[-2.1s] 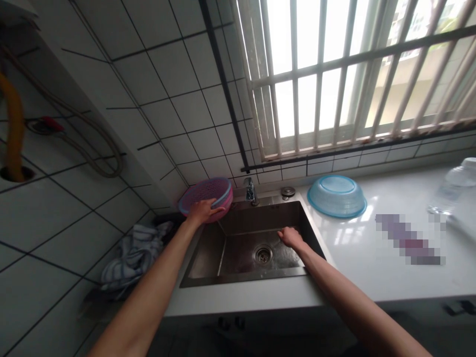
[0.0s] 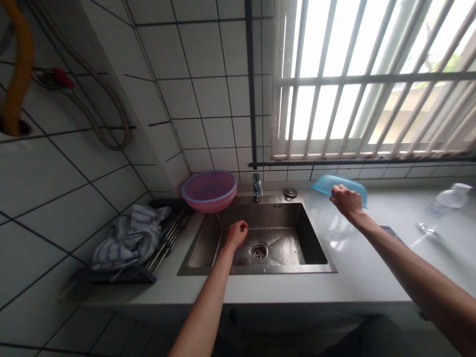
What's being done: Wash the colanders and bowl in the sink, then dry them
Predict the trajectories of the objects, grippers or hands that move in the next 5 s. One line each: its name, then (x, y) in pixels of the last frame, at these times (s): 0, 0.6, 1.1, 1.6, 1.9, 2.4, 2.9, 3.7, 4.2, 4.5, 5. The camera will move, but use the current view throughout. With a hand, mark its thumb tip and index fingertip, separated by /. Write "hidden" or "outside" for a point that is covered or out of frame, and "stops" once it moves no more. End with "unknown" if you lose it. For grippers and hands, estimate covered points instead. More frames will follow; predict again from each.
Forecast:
blue plastic colander: (340, 189) (271, 228) (264, 230) (265, 235) (268, 242) (267, 242) (265, 236) (264, 232) (265, 232) (265, 236) (265, 239)
left hand: (244, 229)/(248, 229) (244, 198)/(242, 187) (257, 181)/(262, 177) (246, 199)/(246, 194) (253, 225)/(255, 222) (252, 229)/(253, 217) (249, 229)/(253, 216) (251, 230)/(254, 214) (252, 230)/(254, 214) (253, 223)/(254, 215) (252, 225)/(251, 216)
right hand: (332, 197)/(335, 195) (283, 214)/(283, 213) (282, 216)/(284, 218) (280, 219)/(283, 220) (278, 219)/(282, 218) (278, 224)/(274, 219) (283, 226)/(278, 220) (280, 223)/(275, 215) (280, 223)/(275, 215) (276, 221)/(276, 214) (281, 222)/(282, 225)

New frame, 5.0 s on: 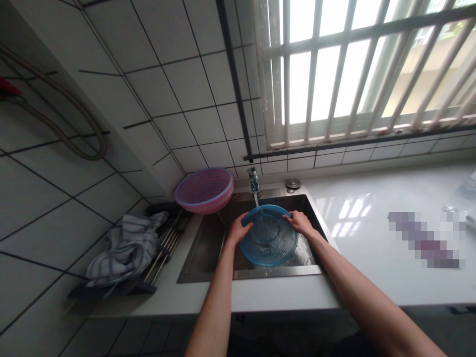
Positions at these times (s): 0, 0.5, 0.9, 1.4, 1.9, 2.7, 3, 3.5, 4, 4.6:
blue plastic colander: (268, 236) (264, 234) (263, 239) (265, 233) (265, 234) (263, 223) (264, 232) (263, 226) (263, 231) (271, 232)
left hand: (252, 223)/(251, 213) (241, 224)/(244, 214) (247, 223)/(251, 214) (249, 222)/(250, 211) (251, 224)/(250, 211) (247, 224)/(247, 210) (247, 223)/(250, 213) (249, 205)/(246, 191) (255, 190)/(255, 172) (255, 226)/(257, 207)
right hand: (283, 217)/(285, 219) (285, 224)/(284, 222) (278, 222)/(279, 217) (279, 216)/(276, 211) (282, 217)/(277, 213) (282, 214)/(277, 207) (285, 222)/(281, 214) (284, 217)/(283, 216) (285, 217)/(284, 215) (285, 205)/(288, 206)

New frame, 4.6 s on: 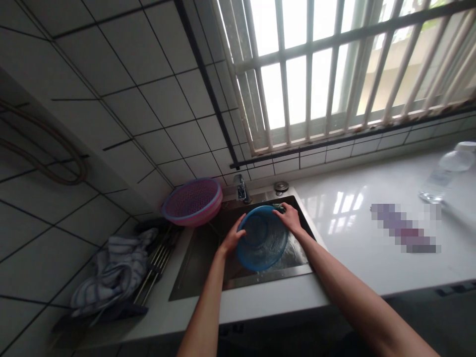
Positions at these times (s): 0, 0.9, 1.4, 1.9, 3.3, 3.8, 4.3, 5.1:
blue plastic colander: (262, 238) (251, 222) (252, 237) (251, 241) (263, 230) (262, 228) (271, 234) (269, 230)
green cloth: hidden hidden (273, 227) (272, 233) hidden hidden (251, 227) (250, 229)
left hand: (245, 233)/(247, 214) (247, 237)/(243, 213) (245, 232)/(239, 216) (248, 235)/(242, 218) (242, 221)/(245, 216) (240, 220)/(243, 216) (246, 223)/(251, 218) (246, 226)/(247, 226)
right hand: (273, 209)/(277, 209) (266, 215)/(266, 220) (270, 209)/(267, 217) (267, 230)/(264, 224) unknown

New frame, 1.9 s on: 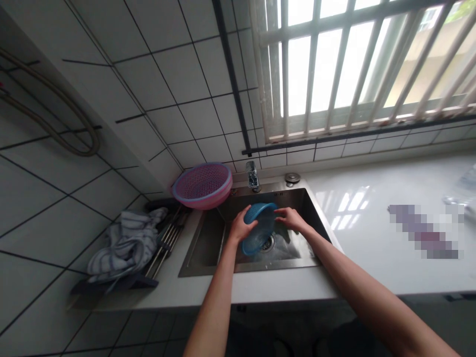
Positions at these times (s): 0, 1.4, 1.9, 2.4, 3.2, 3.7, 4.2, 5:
blue plastic colander: (259, 228) (273, 218) (272, 217) (281, 223) (279, 219) (285, 224) stops
green cloth: (280, 222) hidden hidden (261, 214) (260, 216) (268, 207) (264, 210) (267, 205)
left hand: (256, 222)/(252, 205) (253, 207)/(255, 203) (251, 207)/(253, 203) (257, 210)/(261, 205) (257, 212)/(257, 213) (255, 208)/(268, 212) (258, 210)/(263, 207) (258, 210)/(263, 206)

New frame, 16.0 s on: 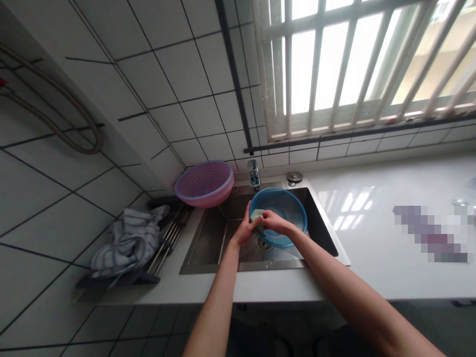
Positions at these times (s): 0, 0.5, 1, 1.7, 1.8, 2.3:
green cloth: (257, 216) (273, 200) (265, 207) (263, 206) (257, 216) (262, 208)
left hand: (261, 216)/(252, 201) (268, 223)/(260, 203) (264, 219)/(258, 204) (268, 223)/(259, 203) (267, 223)/(258, 203) (262, 216)/(253, 203)
right hand: (255, 223)/(258, 222) (269, 199)/(269, 200) (262, 209)/(261, 209) (263, 209)/(264, 210) (257, 219)/(259, 219) (260, 214)/(260, 214)

